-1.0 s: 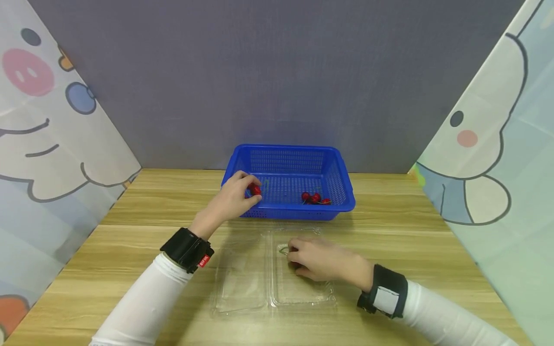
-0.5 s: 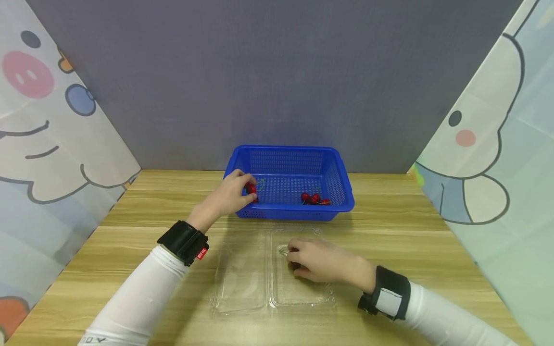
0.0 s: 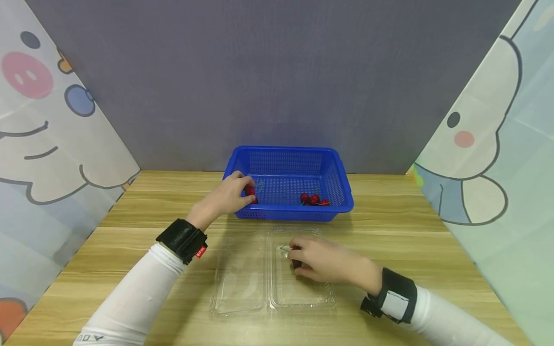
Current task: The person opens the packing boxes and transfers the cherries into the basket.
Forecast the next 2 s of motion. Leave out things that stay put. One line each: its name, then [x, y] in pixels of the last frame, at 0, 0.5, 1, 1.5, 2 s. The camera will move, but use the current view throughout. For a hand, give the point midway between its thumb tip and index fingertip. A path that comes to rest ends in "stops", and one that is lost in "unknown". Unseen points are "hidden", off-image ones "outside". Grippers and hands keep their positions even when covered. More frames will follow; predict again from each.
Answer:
dark red cherries with green stems: [295, 259] [298, 253] [298, 248] [298, 241] [302, 224]
left hand: [253, 194] [253, 195] [255, 198] [256, 203] [256, 205]
right hand: [293, 274] [293, 267] [295, 262] [294, 254] [296, 238]

